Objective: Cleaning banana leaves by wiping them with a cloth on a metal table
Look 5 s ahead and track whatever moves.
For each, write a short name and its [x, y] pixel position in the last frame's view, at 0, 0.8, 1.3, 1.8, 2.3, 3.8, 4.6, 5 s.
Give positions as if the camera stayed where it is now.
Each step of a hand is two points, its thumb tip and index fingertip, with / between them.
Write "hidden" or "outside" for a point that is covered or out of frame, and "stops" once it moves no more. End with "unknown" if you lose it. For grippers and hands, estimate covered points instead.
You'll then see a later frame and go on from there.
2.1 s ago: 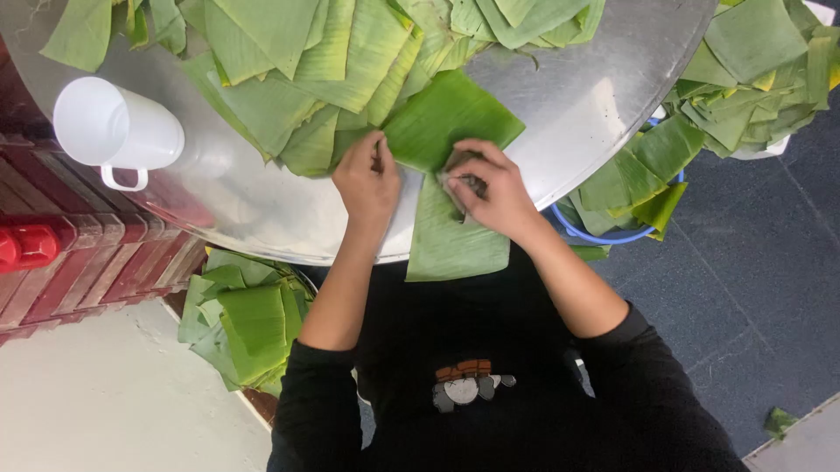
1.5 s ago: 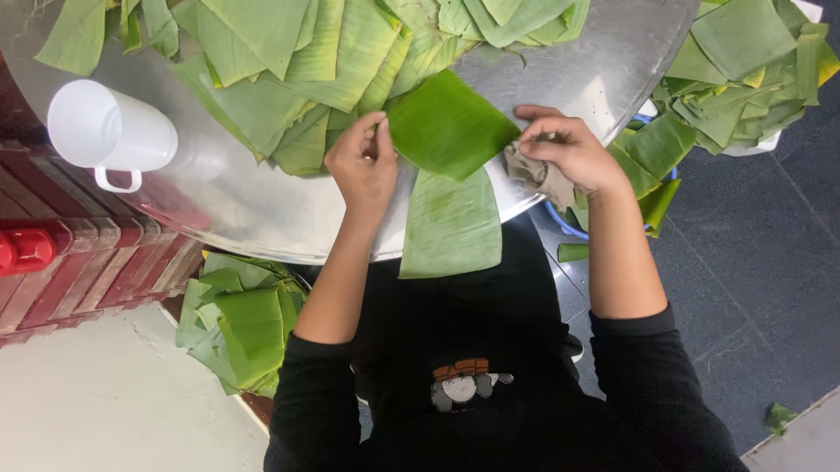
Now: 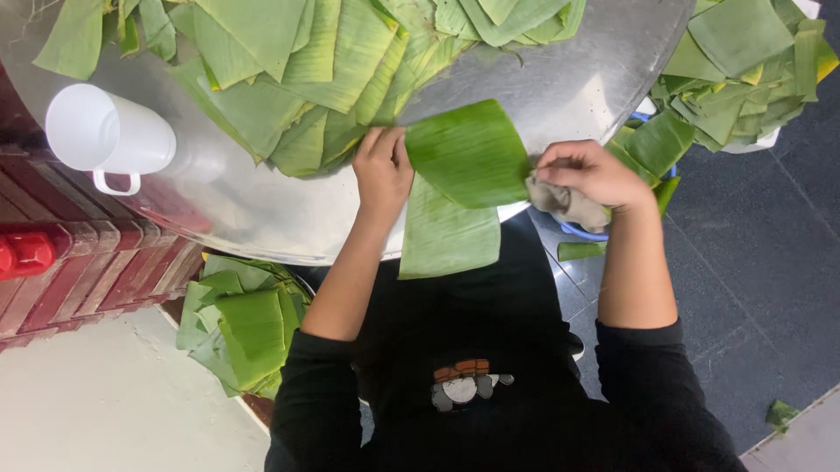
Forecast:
gray-beige cloth: [567, 202] [416, 144] [456, 151] [558, 55] [570, 70] [556, 72] [422, 128] [452, 78]
glossy dark green banana leaf piece: [470, 153] [487, 138] [485, 136] [474, 138] [552, 157] hidden hidden hidden
banana leaf piece with pale underside: [449, 231] [449, 231] [449, 231] [449, 231] [449, 231] [469, 136] [466, 143] [462, 158]
left hand: [399, 137]/[404, 134] [396, 159]/[400, 141] [398, 165]/[405, 140] [438, 181]/[400, 135] [435, 182]/[398, 138] [463, 230]/[449, 189] [428, 225]/[417, 212] [428, 223]/[419, 218]
right hand: [537, 175]/[530, 174] [413, 134]/[413, 129] [444, 164]/[436, 151] [518, 68]/[539, 42] [567, 156]/[577, 143] [552, 84]/[552, 75] [422, 151]/[427, 147] [457, 84]/[456, 93]

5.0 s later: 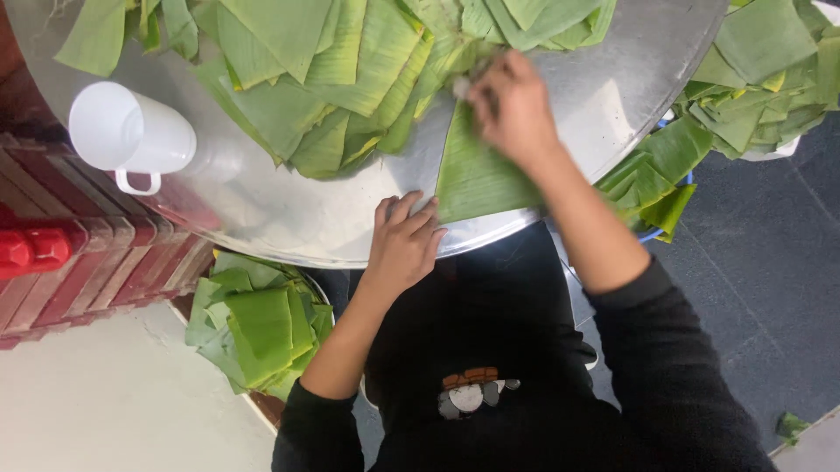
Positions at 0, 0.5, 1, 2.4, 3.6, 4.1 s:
gray-beige cloth: [475, 81] [485, 108] [482, 140] [590, 134] [554, 113] [454, 109]
banana leaf piece with pale underside: [483, 164] [488, 160] [485, 146] [494, 152] [475, 165] [455, 171]
left hand: [445, 229]/[435, 223] [458, 182]/[450, 168] [447, 196]/[445, 168] [444, 208]/[448, 180] [451, 238]/[431, 207] [447, 240]/[428, 208]
right hand: [480, 88]/[479, 97] [470, 130]/[477, 122] [477, 150]/[486, 147] [586, 135]/[586, 134] [559, 114]/[543, 114] [456, 114]/[447, 106]

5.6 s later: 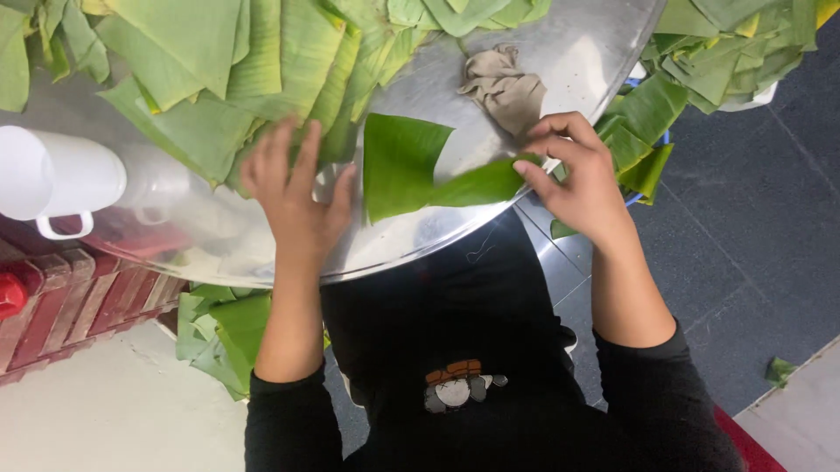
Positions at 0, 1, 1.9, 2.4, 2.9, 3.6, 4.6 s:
gray-beige cloth: [504, 89] [504, 89] [504, 89] [504, 89] [504, 89] [504, 89] [394, 106]
banana leaf piece with pale underside: [423, 170] [417, 221] hidden hidden hidden hidden hidden
tapered banana leaf piece with yellow tip: hidden hidden outside outside outside [296, 108] [418, 182]
left hand: [355, 162]/[317, 124] [383, 242]/[388, 225] unknown
right hand: [515, 165]/[521, 157] [464, 217]/[475, 201] [354, 225]/[352, 218] [334, 222]/[341, 213] [345, 225]/[349, 219] [450, 189]/[454, 186] [381, 125]/[380, 103]

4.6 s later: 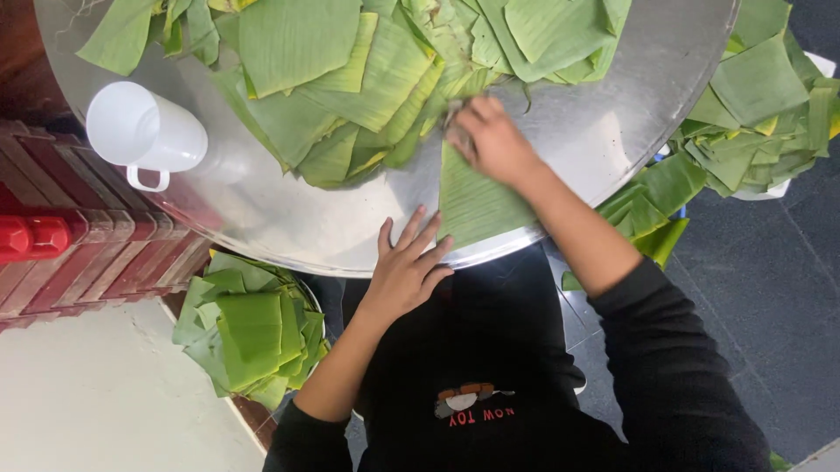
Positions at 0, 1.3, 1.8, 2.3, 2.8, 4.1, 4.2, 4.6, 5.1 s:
gray-beige cloth: [462, 128] [471, 213] [450, 238] [469, 230] [501, 210] [573, 210] [566, 219] [460, 213] [494, 174]
tapered banana leaf piece with yellow tip: [482, 194] [488, 175] [487, 180] [483, 175] [473, 179] [648, 84] stops
fan-shaped banana leaf piece with yellow edge: hidden hidden hidden hidden hidden [389, 155] [422, 184] [439, 203] [468, 201]
left hand: [455, 271]/[452, 243] [447, 275]/[446, 254] [429, 258]/[434, 252] [414, 256]/[434, 223] [434, 253]/[439, 240] [421, 203]/[423, 171] [461, 251]/[466, 228] [439, 258]/[394, 201] [457, 252]/[421, 191]
right hand: [450, 142]/[453, 124] [466, 200]/[464, 188] [437, 258]/[436, 245] [457, 240]/[454, 230] [485, 209]/[488, 199] [602, 207]/[601, 194] [603, 211]/[601, 198] [449, 225]/[444, 215] [500, 192]/[478, 177]

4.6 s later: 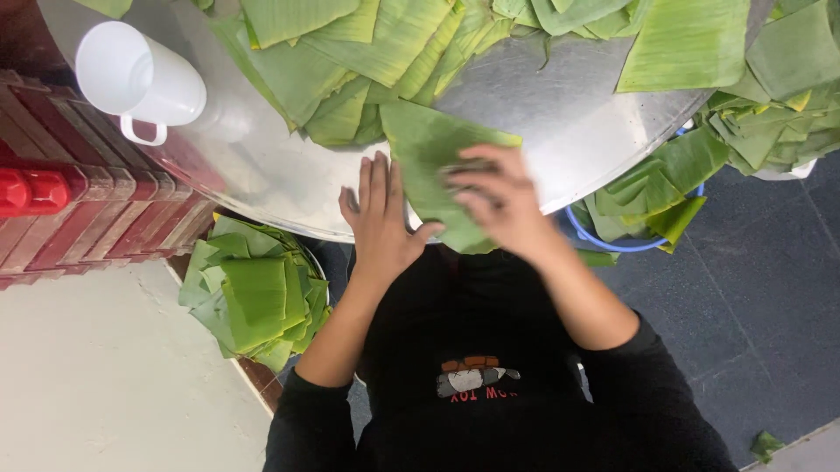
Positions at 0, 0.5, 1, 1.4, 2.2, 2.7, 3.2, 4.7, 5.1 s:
gray-beige cloth: [471, 180] [508, 139] [477, 179] [529, 110] [496, 150] [468, 101] [437, 157] [590, 142] [659, 181]
fan-shaped banana leaf piece with yellow edge: [449, 168] [479, 168] [470, 203] [484, 191] [478, 185] [483, 173] [493, 175] [488, 166] [518, 241]
left hand: [447, 226]/[401, 165] [466, 221]/[431, 155] [460, 220]/[440, 207] [453, 216]/[444, 194] [462, 184]/[443, 155] [460, 195]/[447, 167] [458, 204]/[439, 181] [464, 244]/[451, 198] [451, 247]/[453, 246]
right hand: [459, 191]/[455, 180] [513, 160]/[491, 142] [469, 187]/[469, 158] [521, 126]/[509, 107] [494, 140]/[492, 132] [459, 92]/[454, 86] [442, 158]/[434, 149] [598, 134]/[597, 124] [692, 153]/[690, 154]

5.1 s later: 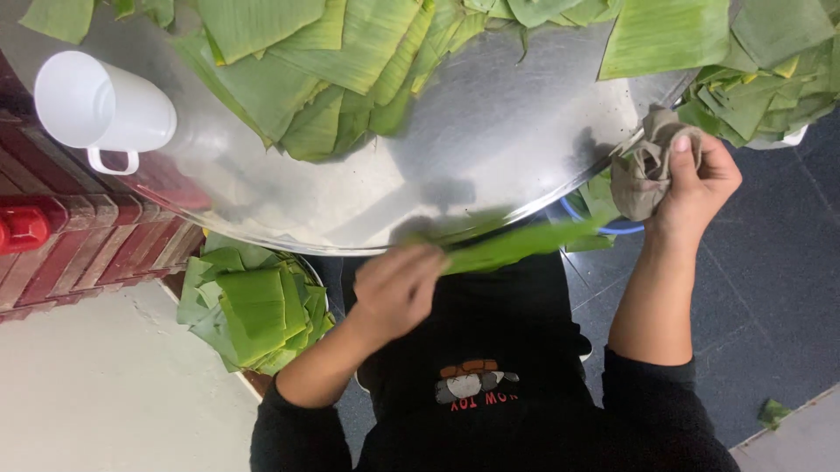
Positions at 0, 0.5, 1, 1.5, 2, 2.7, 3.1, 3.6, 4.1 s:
gray-beige cloth: [647, 168] [449, 169] [485, 92] [449, 240] [557, 131] [543, 170] [741, 48] [664, 127] [518, 155]
fan-shaped banana leaf piece with yellow edge: [505, 245] [477, 157] [458, 172] [466, 150] [465, 157] [482, 189] [666, 12] [687, 2] [687, 2]
ribbed rectangular banana leaf piece: [370, 42] [370, 42] [370, 42] [370, 42] [370, 42] [370, 42] [380, 12] [453, 144] [484, 143]
left hand: [438, 256]/[440, 254] [421, 201]/[404, 165] [400, 194]/[398, 166] [423, 204]/[396, 167] [425, 207]/[398, 167] [437, 213]/[459, 213] [412, 110]/[395, 70] [434, 232]/[450, 227] [400, 160]/[420, 157]
right hand: [679, 137]/[677, 138] [448, 178]/[444, 149] [485, 101]/[472, 98] [457, 246]/[449, 238] [574, 105]/[572, 106] [514, 140]/[502, 131] outside [711, 60]/[711, 42] [507, 130]/[524, 124]

